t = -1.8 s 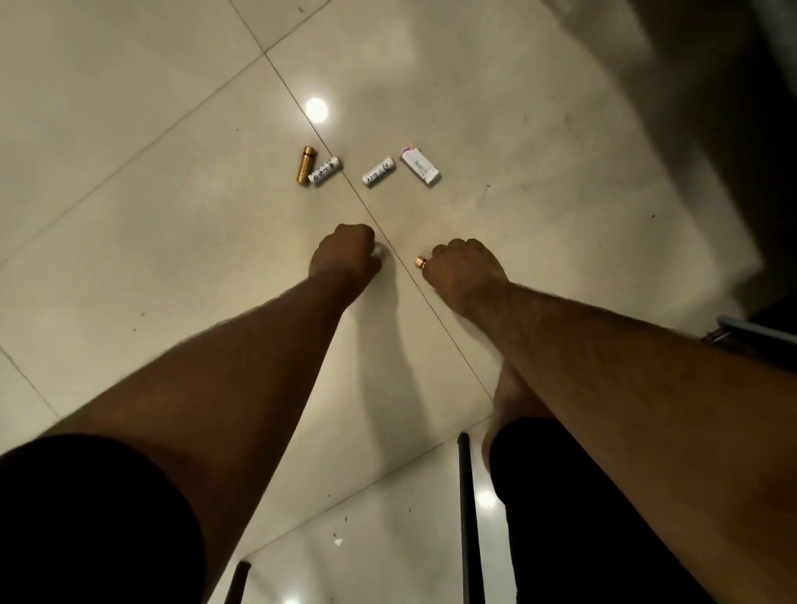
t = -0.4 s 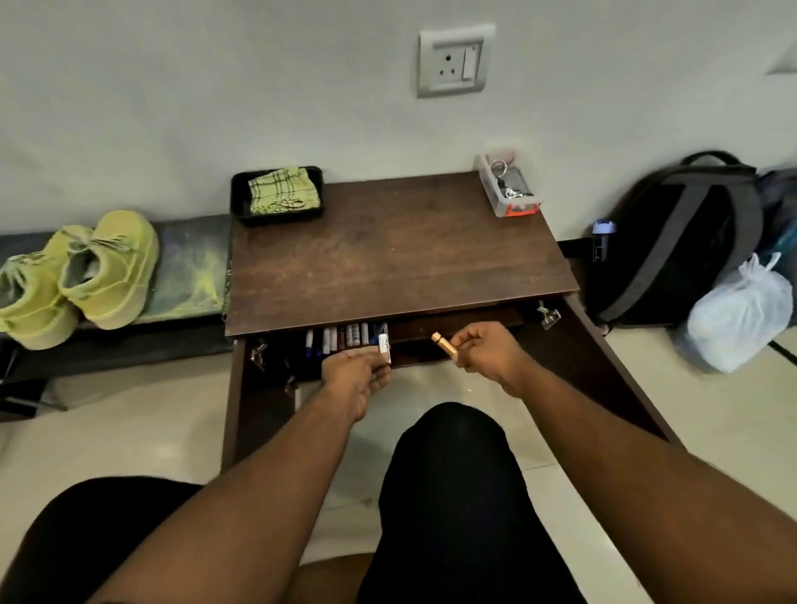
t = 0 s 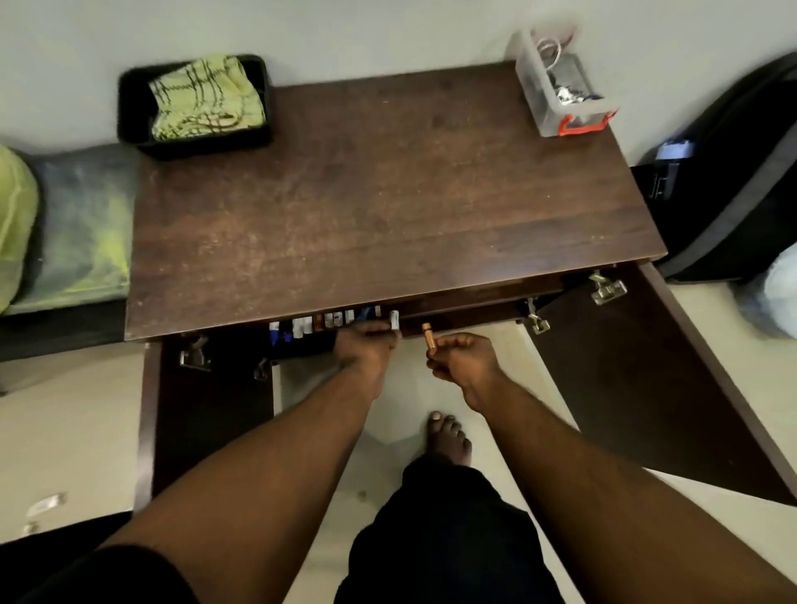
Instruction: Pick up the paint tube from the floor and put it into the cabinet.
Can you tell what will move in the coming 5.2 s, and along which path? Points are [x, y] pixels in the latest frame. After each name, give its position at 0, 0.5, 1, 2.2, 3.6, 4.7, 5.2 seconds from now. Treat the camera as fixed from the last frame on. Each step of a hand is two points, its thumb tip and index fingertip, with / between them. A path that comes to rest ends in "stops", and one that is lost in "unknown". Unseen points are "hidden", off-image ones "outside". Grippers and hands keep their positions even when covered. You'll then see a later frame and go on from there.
copper battery: [430, 338] [404, 313] [401, 311] hidden hidden [401, 308] [401, 308]
white battery: [29, 528] [29, 528] [29, 528] [29, 528] [40, 499] [376, 333] [383, 308]
small white paint tube: hidden hidden hidden outside [54, 453] [448, 357] [427, 307]
left hand: [393, 344]/[394, 330] [388, 313]/[384, 306] [386, 322]/[385, 316] outside [56, 505]/[61, 504] [379, 354]/[376, 351] [384, 310]/[376, 308]
right hand: [431, 358]/[434, 349] [407, 323]/[404, 312] [403, 318]/[402, 310] outside [37, 480]/[45, 458] [430, 371]/[436, 355] [415, 317]/[428, 310]

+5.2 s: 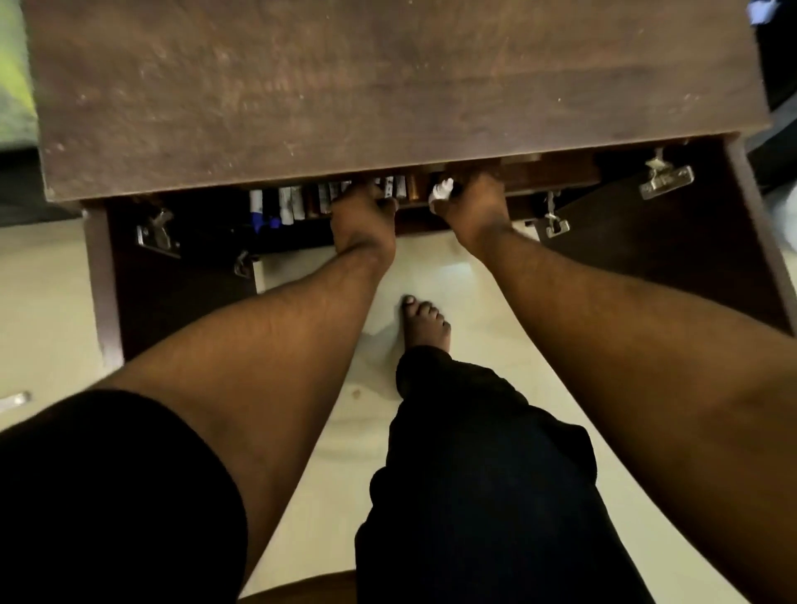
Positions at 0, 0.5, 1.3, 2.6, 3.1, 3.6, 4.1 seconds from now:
small white paint tube: [442, 191] [433, 177] hidden hidden hidden hidden [436, 180]
white rectangular eraser: [12, 401] [12, 401] [12, 401] [12, 401] [31, 400] outside [178, 231]
left hand: [392, 189]/[381, 187] [395, 194]/[387, 199] outside/[27, 318] outside [18, 458]/[31, 451] outside [45, 286]/outside
right hand: [429, 201]/[443, 194] [429, 185]/[433, 180] [154, 295]/[90, 204] [30, 427]/outside [41, 398]/[44, 392] outside [324, 332]/[267, 292]

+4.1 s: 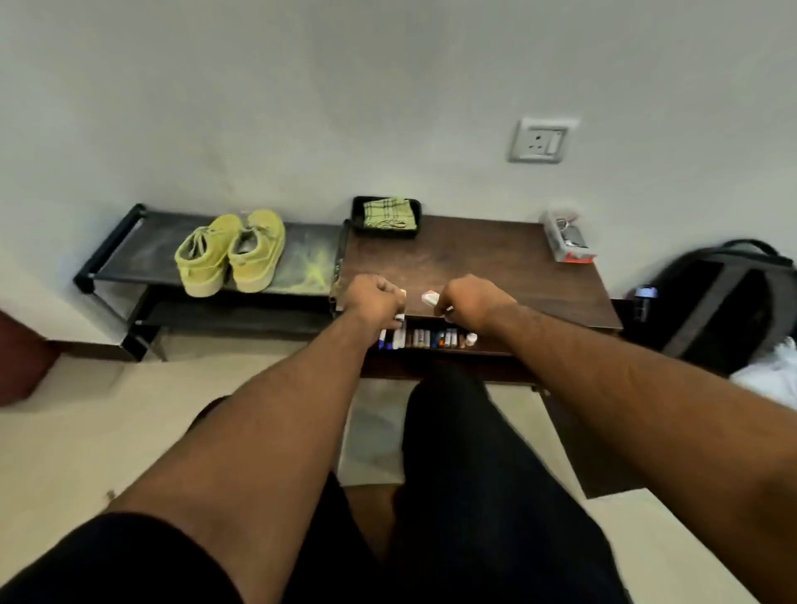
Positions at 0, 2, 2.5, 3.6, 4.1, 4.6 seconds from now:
white battery: [402, 294] [483, 342] stops
white rectangular eraser: [431, 299] [493, 342] stops
copper battery: [109, 502] [109, 502] [109, 502] [109, 502] [109, 502] [181, 439]
left hand: [401, 306]/[400, 300] [488, 358]/[477, 353] [419, 279]/[424, 265] [130, 558]/[110, 562] [183, 543]/[139, 549] [175, 554]/[145, 545]
right hand: [452, 318]/[438, 316] [495, 373]/[496, 351] [467, 310]/[462, 289] [125, 479]/[109, 475] [138, 504]/[110, 510] [159, 459]/[159, 462]

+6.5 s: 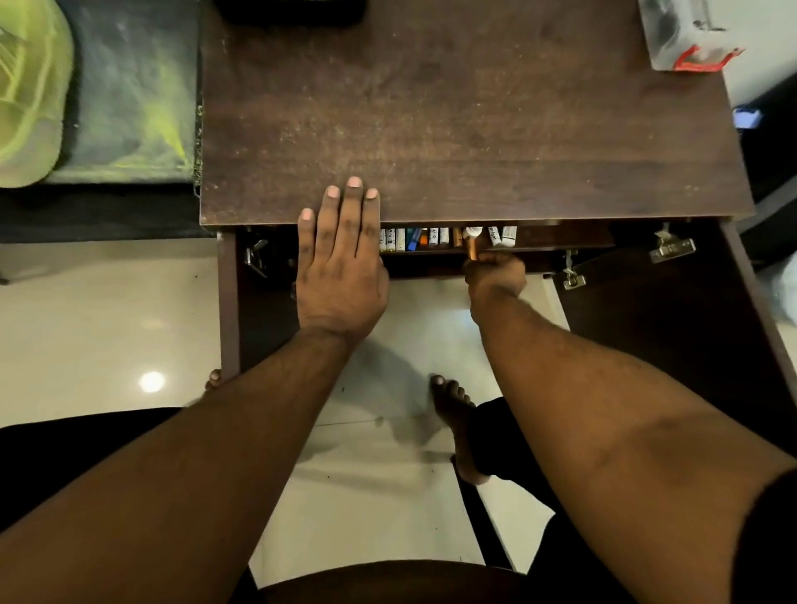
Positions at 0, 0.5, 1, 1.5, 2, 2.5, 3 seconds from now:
copper battery: [472, 248] [484, 238] [489, 235] [489, 235] [489, 235] [489, 235] hidden
dark wooden cabinet door: [255, 311] [255, 311] [255, 311] [289, 363] [335, 304] [337, 295] [355, 265]
dark wooden cabinet door: [666, 318] [666, 318] [666, 318] [666, 318] [681, 336] [592, 289] [592, 249]
left hand: [370, 254]/[358, 187] [368, 257]/[359, 189] [371, 272]/[366, 188] [362, 353]/[320, 320] [428, 307]/[378, 268] [454, 302]/[376, 263] [465, 248]/[380, 223]
right hand: [464, 266]/[471, 257] [483, 251]/[494, 242] [443, 297]/[451, 289] [646, 375]/[648, 327] [696, 364]/[722, 320] [572, 297]/[630, 262] [550, 232]/[594, 236]

